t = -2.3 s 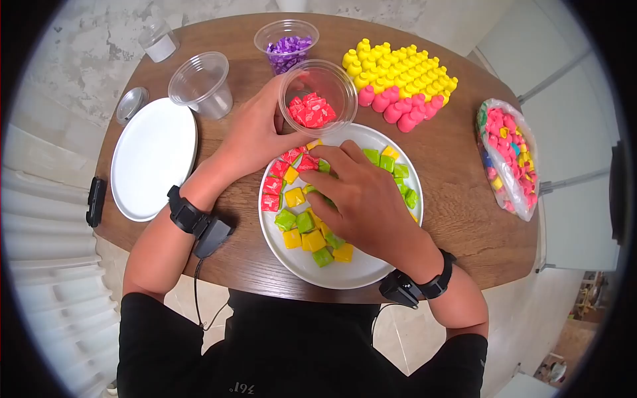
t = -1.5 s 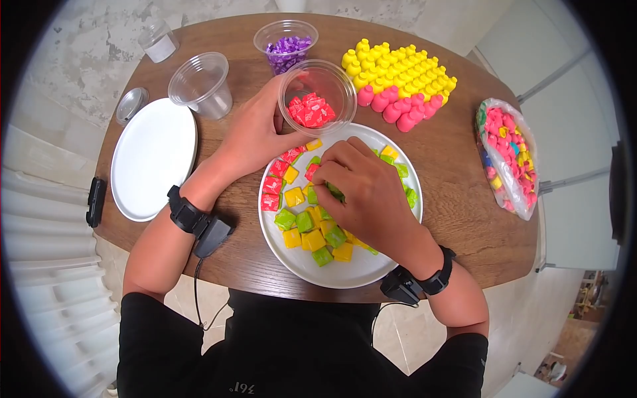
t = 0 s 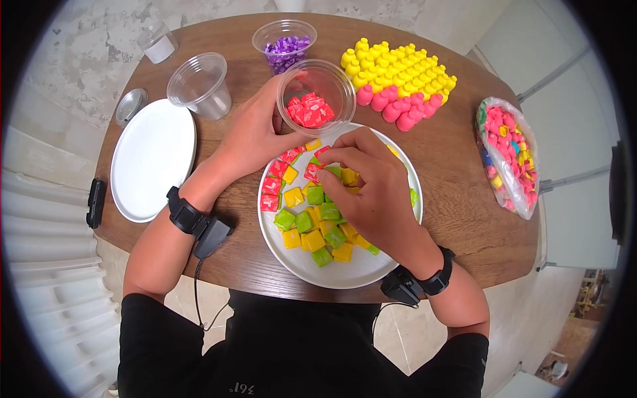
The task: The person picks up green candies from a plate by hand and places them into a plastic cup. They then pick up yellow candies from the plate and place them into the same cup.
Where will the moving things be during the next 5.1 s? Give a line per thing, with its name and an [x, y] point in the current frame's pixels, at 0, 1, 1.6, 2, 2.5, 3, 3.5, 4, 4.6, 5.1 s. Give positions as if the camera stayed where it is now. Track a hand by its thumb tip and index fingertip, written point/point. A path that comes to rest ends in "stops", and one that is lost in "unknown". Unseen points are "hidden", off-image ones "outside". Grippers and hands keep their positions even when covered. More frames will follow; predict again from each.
red wrapped candy: [322, 151] [324, 152] [332, 142] [339, 121] [333, 123] stops
right hand: [324, 174]/[327, 160] [328, 172]/[326, 162] [336, 166]/[335, 147] [335, 164]/[338, 135] [327, 174]/[329, 132] [327, 174]/[325, 134] [328, 174]/[321, 136] [327, 176]/[330, 151] stops

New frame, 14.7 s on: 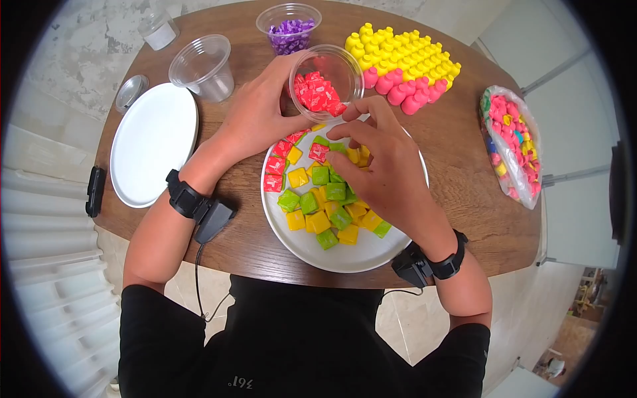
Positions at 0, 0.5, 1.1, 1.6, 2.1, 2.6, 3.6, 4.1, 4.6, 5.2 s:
clear plastic cup with red candies: [326, 85] [326, 84] [326, 83] [323, 81] [323, 80] [324, 83] [320, 77] [312, 67] [317, 72] [317, 73]
red wrapped candy: [318, 152] [318, 152] [318, 152] [318, 155] [312, 156] [339, 102] hidden hidden hidden hidden
red wrapped candy: [303, 131] [303, 131] [303, 131] [303, 131] [303, 131] [303, 131] [303, 131] [306, 123] [312, 127] [318, 142]
left hand: [319, 115]/[312, 52] [319, 116]/[311, 51] [320, 116]/[311, 51] [316, 117]/[309, 54] [317, 117]/[309, 54] [320, 115]/[311, 51] [318, 115]/[305, 49] [316, 104]/[298, 49] [317, 110]/[301, 53] [315, 110]/[302, 53]
right hand: [332, 157]/[337, 140] [331, 157]/[337, 141] [331, 156]/[336, 140] [326, 164]/[325, 153] [323, 173]/[320, 169] [343, 144]/[338, 109] [326, 154]/[317, 115] [306, 180]/[293, 141] [311, 173]/[307, 134] [317, 166]/[315, 151]

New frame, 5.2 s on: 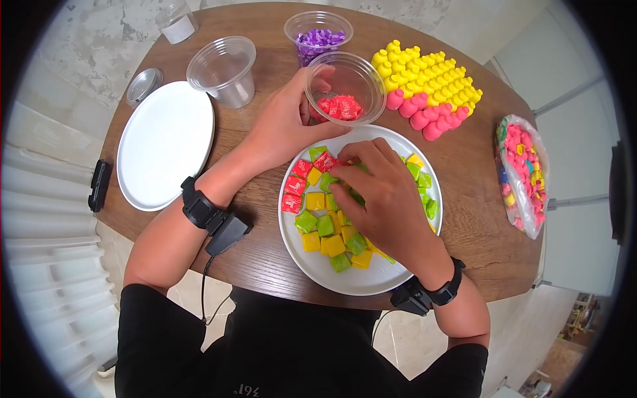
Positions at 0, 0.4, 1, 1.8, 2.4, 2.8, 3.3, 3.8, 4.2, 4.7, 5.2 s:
red wrapped candy: [340, 163] [339, 169] [342, 173] [373, 133] [353, 116] hidden hidden hidden hidden hidden hidden
red wrapped candy: [324, 162] [324, 162] [324, 162] [324, 162] [324, 162] [324, 162] [333, 157] [370, 140] [372, 123] [366, 122] [369, 110]
right hand: [338, 189]/[338, 174] [343, 178]/[338, 165] [345, 177]/[345, 164] [374, 160]/[370, 139] [348, 179]/[347, 125] [351, 182]/[349, 144] [335, 193]/[333, 170] [354, 176]/[358, 146] [356, 174]/[361, 129] [353, 178]/[360, 129] [351, 178]/[366, 117]

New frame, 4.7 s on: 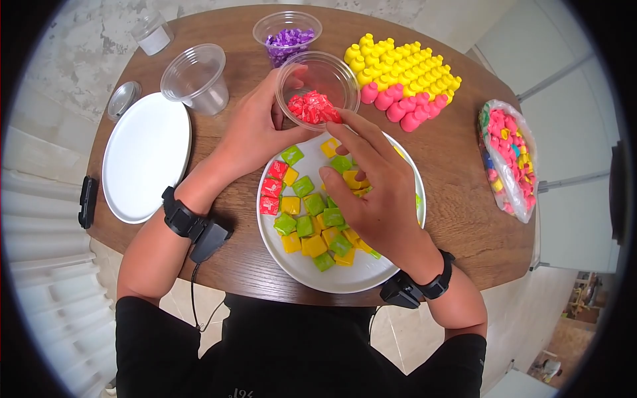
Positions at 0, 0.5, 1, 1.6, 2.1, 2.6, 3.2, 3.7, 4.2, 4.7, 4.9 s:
clear plastic cup with red candies: [317, 92] [317, 91] [317, 91] [313, 90] [304, 89] [294, 87] [305, 92] [319, 92] [279, 82] [283, 79] [285, 82]
red wrapped candy: [278, 170] [278, 170] [278, 170] [278, 170] [278, 170] hidden hidden [331, 130] [329, 101] stops
left hand: [311, 130]/[303, 67] [312, 131]/[304, 67] [309, 130]/[303, 67] [311, 128]/[305, 67] [301, 124]/[299, 66] [290, 120]/[293, 64] [308, 127]/[304, 67] [306, 134]/[302, 68] [279, 113]/[281, 61] [278, 108]/[283, 54] [282, 109]/[284, 54]
right hand: [327, 175]/[330, 126] [326, 176]/[336, 113] [325, 177]/[324, 119] [301, 204]/[290, 175] [297, 205]/[297, 189] [293, 204]/[299, 200] [325, 174]/[330, 138] [326, 173]/[323, 137] [320, 164]/[324, 141] [313, 163]/[318, 134] [320, 166]/[327, 137]

